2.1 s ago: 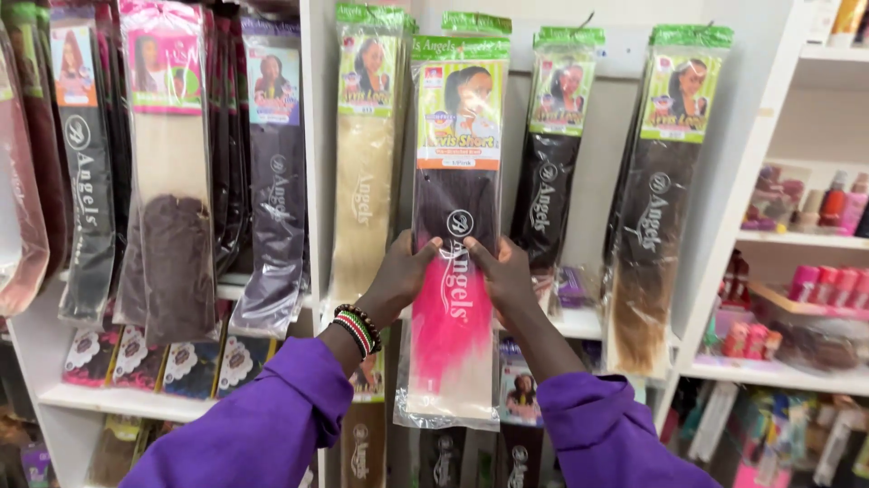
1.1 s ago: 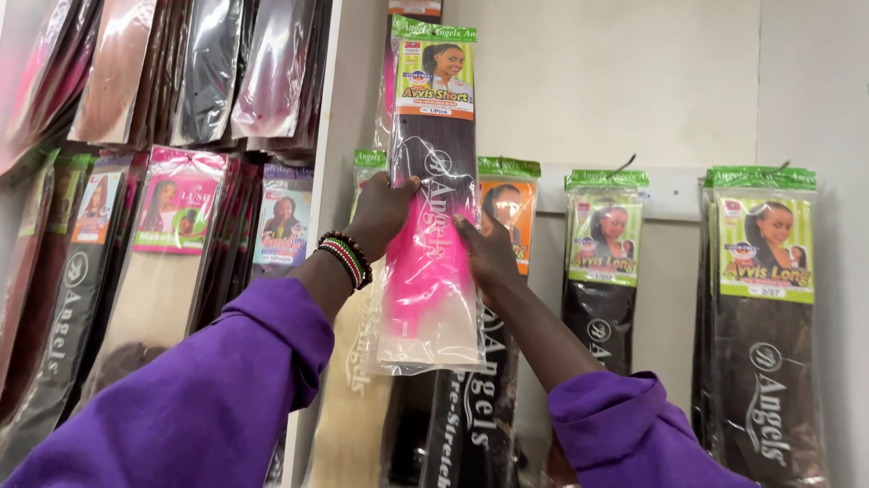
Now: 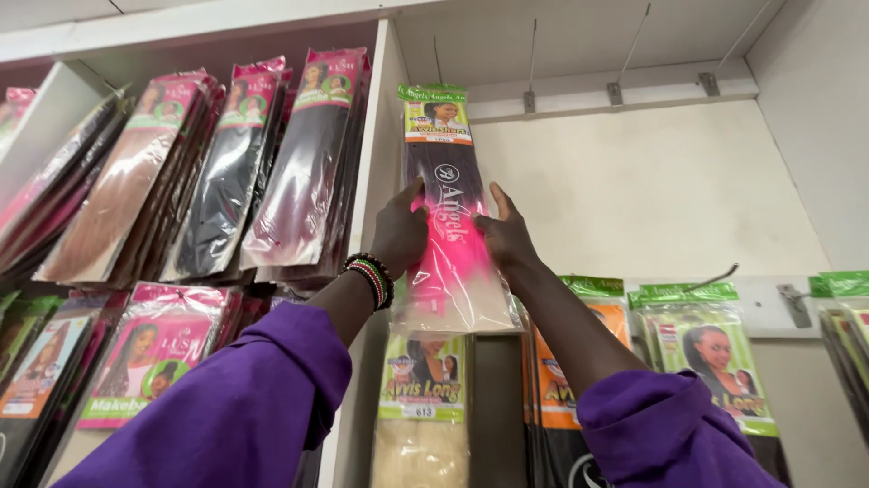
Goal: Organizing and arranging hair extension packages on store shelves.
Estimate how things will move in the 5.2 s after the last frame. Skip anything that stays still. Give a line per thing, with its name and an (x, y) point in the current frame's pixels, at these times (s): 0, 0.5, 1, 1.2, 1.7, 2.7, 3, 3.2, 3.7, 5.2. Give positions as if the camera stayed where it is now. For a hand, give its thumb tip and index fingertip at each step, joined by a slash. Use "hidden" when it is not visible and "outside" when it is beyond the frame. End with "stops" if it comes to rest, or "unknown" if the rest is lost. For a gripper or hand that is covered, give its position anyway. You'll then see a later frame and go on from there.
black and pink hair extension package: (447, 203) (443, 195) (437, 180) (435, 180) (433, 172) (432, 175) (434, 175) (433, 173) (430, 174) (436, 198)
left hand: (422, 210)/(417, 178) (422, 187)/(417, 159) (421, 167)/(417, 140) (419, 161)/(416, 137) (417, 154)/(417, 137) (419, 158)/(417, 140) (418, 156)/(417, 136) (418, 157)/(418, 139) (411, 155)/(418, 148) (428, 209)/(421, 175)
right hand: (473, 214)/(481, 188) (466, 196)/(477, 166) (465, 172)/(473, 145) (463, 169)/(471, 141) (461, 160)/(468, 134) (464, 165)/(469, 141) (463, 163)/(468, 140) (463, 162)/(469, 139) (461, 160)/(467, 138) (455, 212)/(469, 174)

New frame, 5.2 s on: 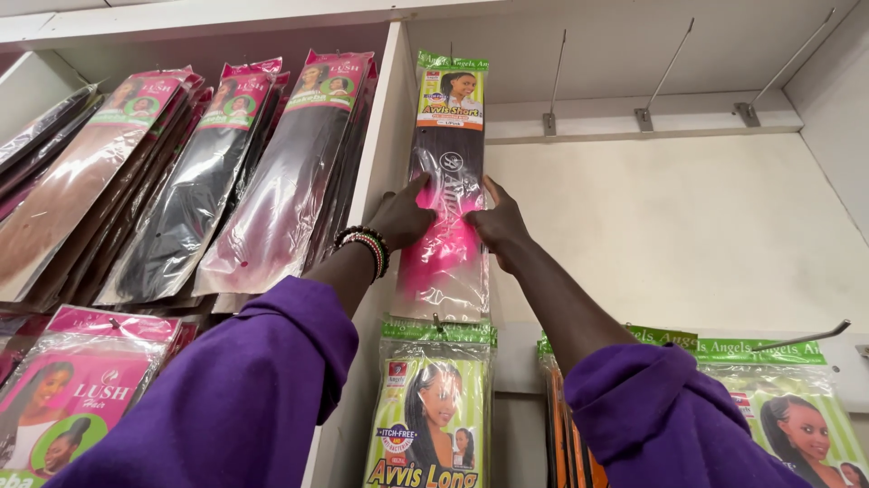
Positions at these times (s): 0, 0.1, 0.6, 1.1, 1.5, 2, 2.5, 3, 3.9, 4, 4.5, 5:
black and pink hair extension package: (448, 183) (448, 181) (449, 174) (453, 190) (458, 192) (470, 173) (470, 173) hidden hidden hidden hidden hidden
left hand: (433, 215)/(426, 175) (433, 213)/(423, 168) (437, 193)/(425, 161) (447, 215)/(427, 180) (447, 247)/(430, 208) (428, 294)/(423, 298) (421, 334)/(424, 285) (460, 482)/(455, 377) unknown
right hand: (466, 219)/(485, 176) (466, 215)/(486, 167) (457, 183)/(476, 149) (462, 200)/(477, 175) (462, 235)/(489, 196) (483, 287)/(487, 269) (478, 325)/(492, 295) (493, 460)/(503, 397) unknown

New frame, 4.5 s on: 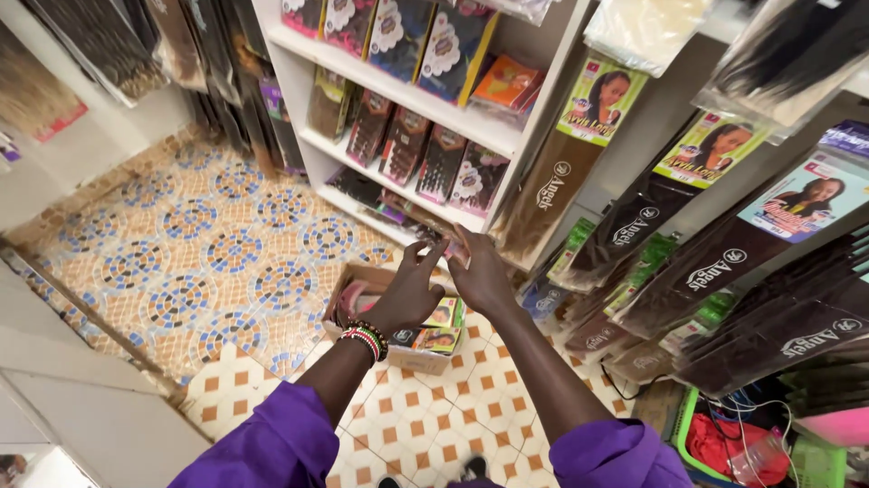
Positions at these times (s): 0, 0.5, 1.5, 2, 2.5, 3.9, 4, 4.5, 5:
black and pink hair extension package: (380, 300) (380, 300) (380, 300) (380, 300) (422, 284) (435, 318) (441, 310) (487, 313) (533, 346)
left hand: (441, 290)/(443, 237) (427, 321)/(425, 276) (443, 329)/(440, 300) (449, 308)/(450, 284) (454, 296)/(456, 276) (432, 297)/(433, 277) (436, 288)/(441, 264) (502, 279)/(495, 263) (560, 303)/(555, 307)
right hand: (450, 259)/(459, 223) (440, 298)/(447, 269) (443, 314)/(444, 297) (455, 302)/(458, 288) (473, 286)/(477, 270) (437, 292)/(436, 269) (449, 289)/(446, 265) (524, 273)/(524, 266) (616, 322)/(599, 313)

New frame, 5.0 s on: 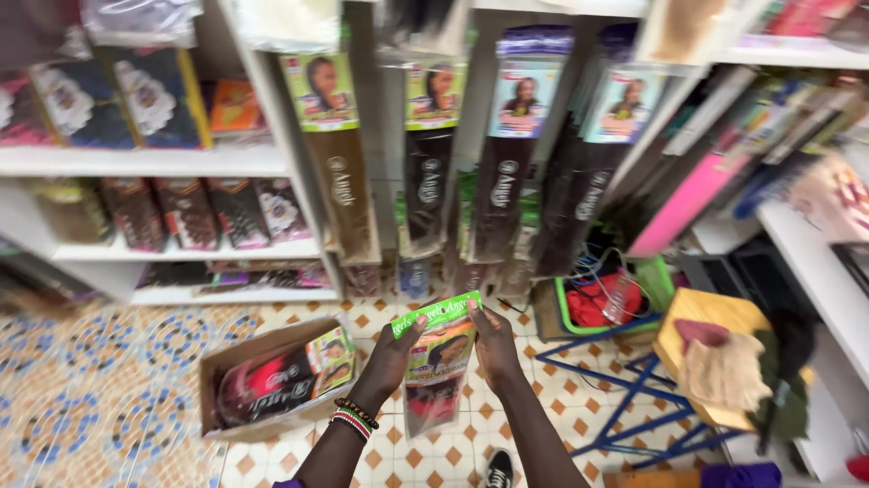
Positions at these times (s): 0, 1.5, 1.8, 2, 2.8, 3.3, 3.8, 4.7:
black and pink hair extension package: (436, 361) (657, 401) (650, 394) (656, 382) (547, 357) (535, 369) (543, 380) (526, 366)
beige wiping cloth: (726, 375) (744, 407) (763, 386) (754, 372) (637, 322) (524, 350) (532, 327) (556, 329)
left hand: (417, 322)/(421, 324) (662, 371)/(636, 385) (655, 360)/(622, 367) (654, 344)/(629, 354) (532, 322)/(538, 319) (480, 321)/(504, 311) (467, 323)/(485, 302) (479, 331)/(494, 310)
right hand: (471, 307)/(456, 308) (762, 399)/(759, 408) (785, 407)/(767, 386) (749, 386)/(737, 368) (612, 347)/(611, 337) (496, 366)/(535, 319) (479, 364)/(494, 303) (530, 301)/(513, 308)

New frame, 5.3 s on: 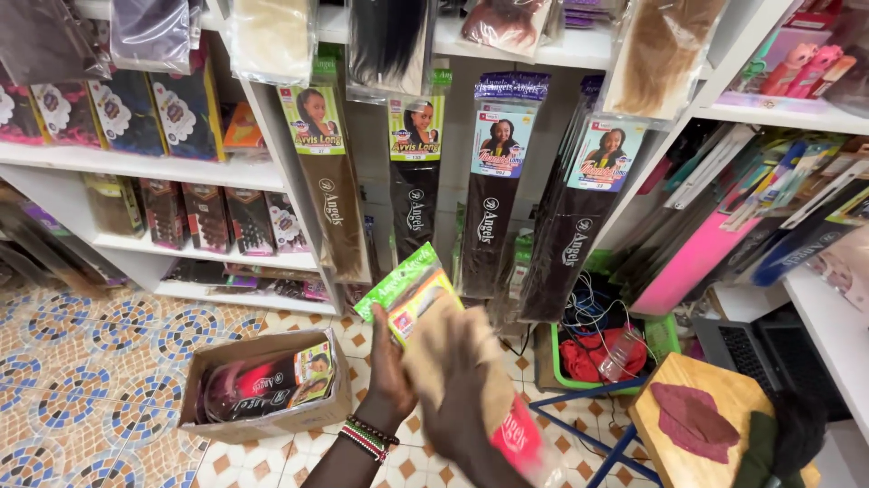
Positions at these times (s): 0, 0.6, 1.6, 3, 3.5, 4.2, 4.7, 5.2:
black and pink hair extension package: (448, 352) (455, 357) (457, 368) (421, 347) (423, 339) (381, 319) (388, 332) (447, 338)
beige wiping cloth: (455, 355) (476, 317) (490, 359) (474, 335) (457, 328) (440, 330) (443, 350) (481, 345)
left hand: (372, 308)/(424, 294) (394, 314)/(435, 301) (382, 306)/(426, 291) (366, 329)/(426, 311) (389, 330)/(441, 317) (398, 337)/(420, 331) (398, 353)/(424, 339) (419, 338)/(382, 320)
right hand: (427, 367)/(459, 315) (437, 333)/(458, 282) (491, 334)/(494, 313) (447, 341)/(482, 299) (460, 336)/(477, 299) (439, 341)/(450, 298) (410, 373)/(404, 329) (447, 334)/(451, 298)

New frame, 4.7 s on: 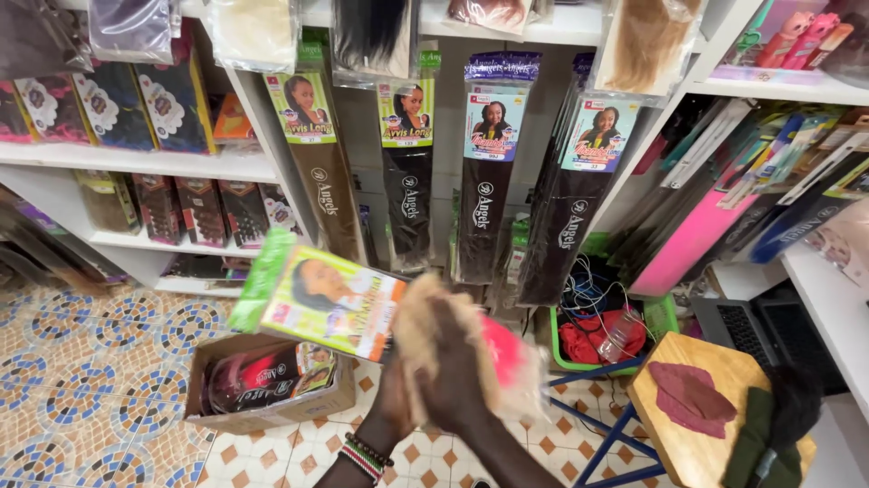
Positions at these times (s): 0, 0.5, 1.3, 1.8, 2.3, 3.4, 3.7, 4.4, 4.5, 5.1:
black and pink hair extension package: (387, 323) (446, 327) (420, 365) (418, 374) (423, 360) (440, 357) (425, 362) (442, 334) (442, 336) (432, 347)
beige wiping cloth: (441, 339) (480, 333) (431, 324) (415, 341) (470, 291) (458, 329) (430, 322) (469, 350) (470, 343) (462, 293)
left hand: (398, 344)/(424, 329) (418, 328)/(382, 311) (410, 314)/(427, 287) (393, 321)/(409, 303) (406, 316)/(428, 297) (419, 312)/(455, 293) (401, 316)/(443, 300) (392, 294)/(426, 283) (411, 326)/(427, 295) (370, 297)/(416, 277)
right hand: (408, 362)/(402, 318) (445, 324)/(449, 287) (426, 331)/(437, 281) (417, 338)/(435, 277) (466, 304)/(479, 286) (477, 276)/(481, 246) (439, 311)/(448, 268) (488, 302)/(471, 293) (480, 288)/(468, 281) (434, 289)/(451, 250)

